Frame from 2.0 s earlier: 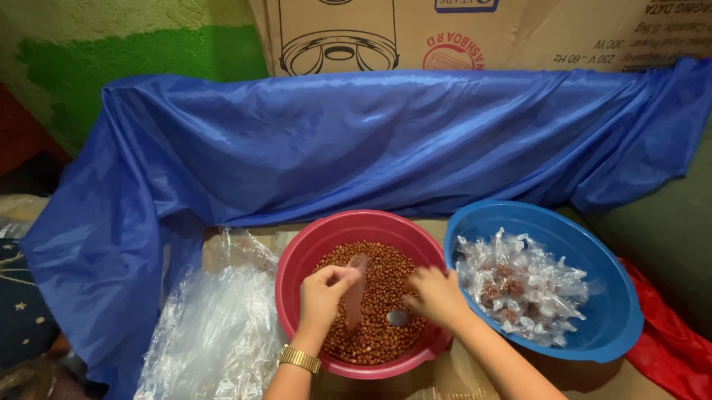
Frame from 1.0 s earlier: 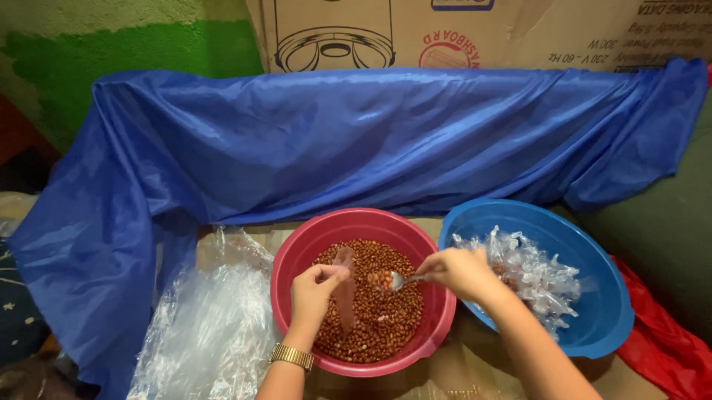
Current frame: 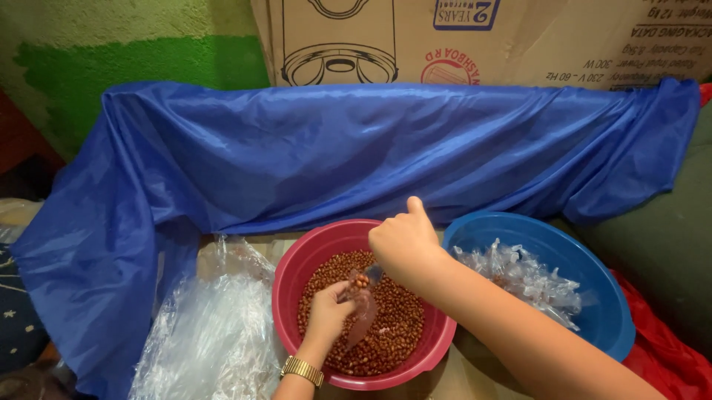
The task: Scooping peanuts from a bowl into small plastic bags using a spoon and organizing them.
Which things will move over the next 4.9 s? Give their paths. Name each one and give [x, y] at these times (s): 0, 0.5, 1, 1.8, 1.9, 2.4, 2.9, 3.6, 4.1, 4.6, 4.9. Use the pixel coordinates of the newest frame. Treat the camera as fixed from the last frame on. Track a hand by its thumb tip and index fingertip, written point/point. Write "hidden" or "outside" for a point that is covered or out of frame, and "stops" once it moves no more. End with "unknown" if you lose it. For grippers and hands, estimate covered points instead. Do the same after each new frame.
small clear plastic bag: [362, 308] [359, 307] [364, 304] [368, 303] [368, 303] [366, 305] [366, 308] [366, 278] [384, 305] [383, 327] [390, 316]
left hand: [365, 298]/[369, 285] [362, 296]/[362, 278] [364, 291]/[369, 286] [369, 292]/[373, 289] [365, 290]/[372, 288] [365, 287]/[372, 292] [367, 288]/[373, 294] [376, 296]/[357, 263] [389, 293]/[399, 320] [382, 318]/[380, 337] [393, 319]/[387, 330]
right hand: [403, 255]/[397, 265] [434, 299]/[430, 307] [396, 276]/[390, 271] [369, 266]/[367, 267] [368, 269]/[366, 272] [365, 282]/[361, 278] [367, 277]/[363, 282] [377, 247]/[370, 249] [440, 247]/[435, 248] [401, 324]/[398, 336] [405, 289]/[413, 304]

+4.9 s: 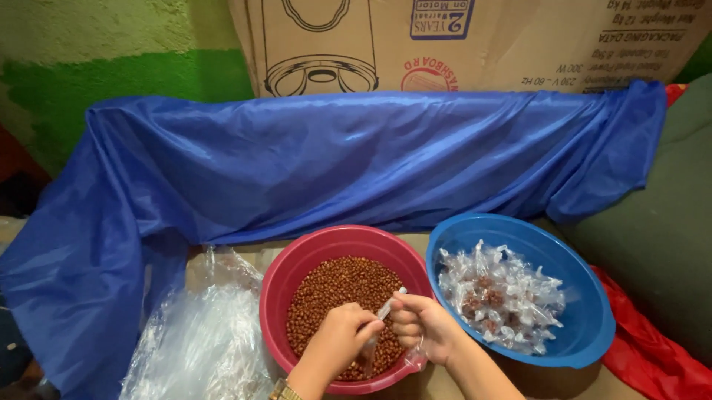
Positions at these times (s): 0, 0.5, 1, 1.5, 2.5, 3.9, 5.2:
small clear plastic bag: [379, 321] [374, 359] [377, 335] [372, 315] [375, 318] [504, 268] hidden
left hand: [382, 324]/[377, 335] [388, 358]/[386, 353] [373, 311]/[379, 306] [375, 302]/[379, 299] [380, 311]/[386, 314] [215, 316]/[219, 315] [199, 327]/[191, 313]
right hand: [394, 294]/[402, 308] [374, 355]/[372, 357] [381, 304]/[385, 311] [364, 317]/[373, 310] [381, 309]/[385, 307] [496, 254]/[501, 248] [429, 313]/[429, 312]

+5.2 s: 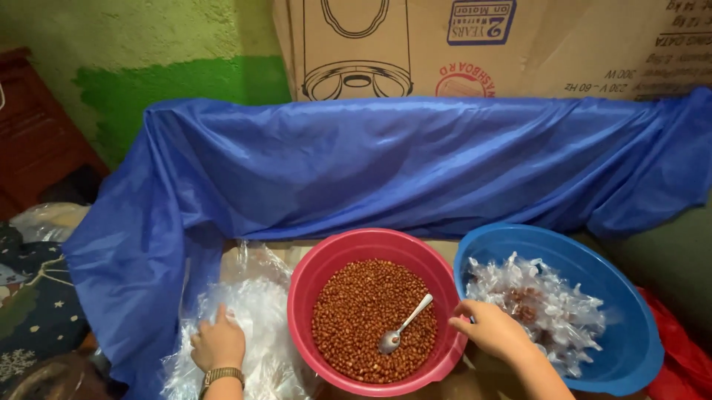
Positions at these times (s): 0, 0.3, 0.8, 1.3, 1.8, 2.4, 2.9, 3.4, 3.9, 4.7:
small clear plastic bag: hidden [302, 289] [378, 294] [352, 292] [384, 301] [407, 332] [401, 314] [400, 273] [388, 298] [390, 332]
left hand: [228, 317]/[222, 304] [295, 277]/[301, 258] [368, 281]/[381, 284] [334, 274]/[339, 263] [358, 296]/[366, 288] [404, 329]/[402, 280] [406, 327]/[376, 334] [348, 287]/[346, 288] [350, 286]/[357, 286] [389, 314]/[386, 302]
right hand: [452, 321]/[453, 320] [415, 311]/[412, 292] [390, 330]/[394, 296] [416, 306]/[408, 304] [408, 315]/[411, 304] [411, 320]/[406, 290] [420, 307]/[420, 276] [485, 269]/[496, 252] [433, 301]/[436, 285] [416, 326]/[388, 316]

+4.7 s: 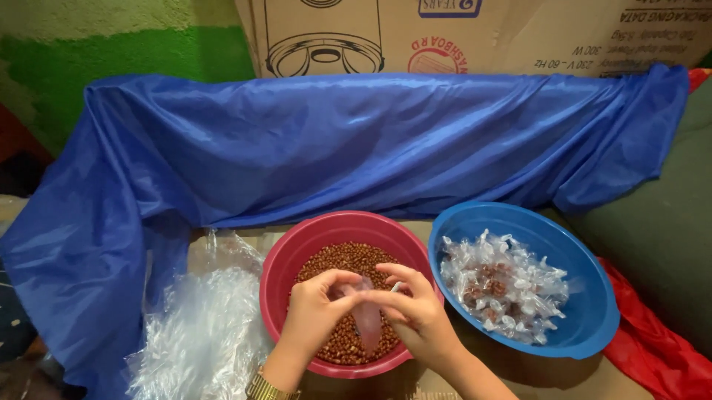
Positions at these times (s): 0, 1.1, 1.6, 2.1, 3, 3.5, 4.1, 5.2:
metal spoon: [394, 290] [394, 290] [394, 290] [367, 311] [375, 320] [381, 326] [382, 298] hidden
small clear plastic bag: [366, 312] [355, 310] [344, 309] [331, 290] [324, 266] [332, 282] [326, 280] [337, 295]
left hand: [364, 295]/[361, 283] [337, 282]/[340, 281] [318, 293]/[316, 279] [299, 268]/[285, 257] [316, 245]/[307, 233] [325, 263]/[318, 252] [313, 268]/[307, 247] [331, 279]/[318, 253]
right hand: [392, 305]/[363, 296] [413, 275]/[415, 260] [410, 272]/[413, 271] [385, 291]/[376, 286] [412, 275]/[413, 285] [391, 314]/[387, 314] [422, 284]/[412, 280] [386, 237]/[383, 245]

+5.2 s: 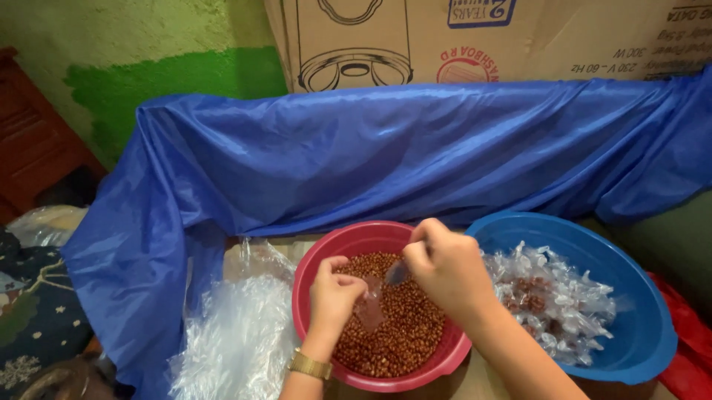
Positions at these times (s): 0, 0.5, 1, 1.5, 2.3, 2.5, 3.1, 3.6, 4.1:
metal spoon: [400, 270] [410, 330] [422, 268] [392, 264] [414, 312] [414, 284] [376, 263] [421, 322] [452, 319]
small clear plastic bag: [368, 304] [360, 293] [365, 295] [372, 300] [361, 293] [361, 292] [367, 297] [361, 293] [404, 326]
left hand: [363, 288]/[350, 262] [349, 278]/[331, 255] [359, 278]/[342, 256] [365, 282]/[349, 260] [350, 273]/[333, 253] [351, 274]/[334, 252] [357, 276]/[340, 256] [352, 274]/[334, 253] [401, 287]/[395, 268]
right hand: [420, 247]/[417, 255] [427, 313]/[421, 317] [462, 244]/[454, 249] [404, 236]/[401, 246] [450, 291]/[439, 294] [457, 260]/[448, 264] [389, 245]/[387, 242] [449, 311]/[435, 309] [399, 312]/[381, 327]

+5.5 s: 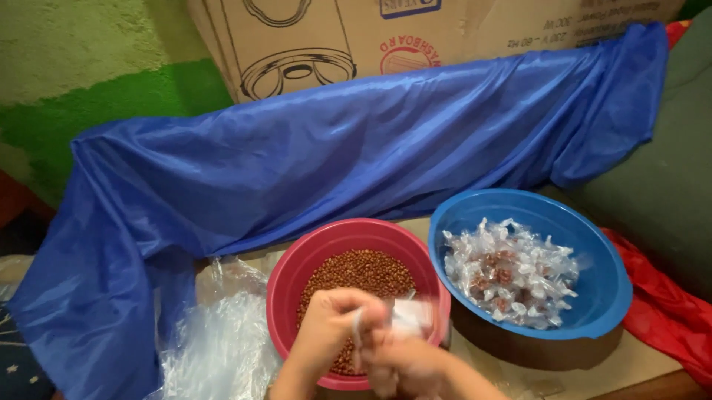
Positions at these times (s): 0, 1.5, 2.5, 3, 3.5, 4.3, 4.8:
small clear plastic bag: [384, 330] [378, 285] [388, 307] [386, 315] [399, 307] hidden hidden
left hand: [381, 312]/[382, 319] [379, 285]/[392, 285] [392, 305]/[399, 308] [391, 314]/[391, 319] [403, 316]/[398, 314] [250, 379]/[237, 370] [218, 376]/[214, 371]
right hand: [360, 352]/[359, 364] [374, 294]/[380, 298] [395, 305]/[399, 308] [398, 312]/[402, 322] [400, 295]/[394, 296] [429, 286]/[450, 278] [425, 288]/[450, 280]

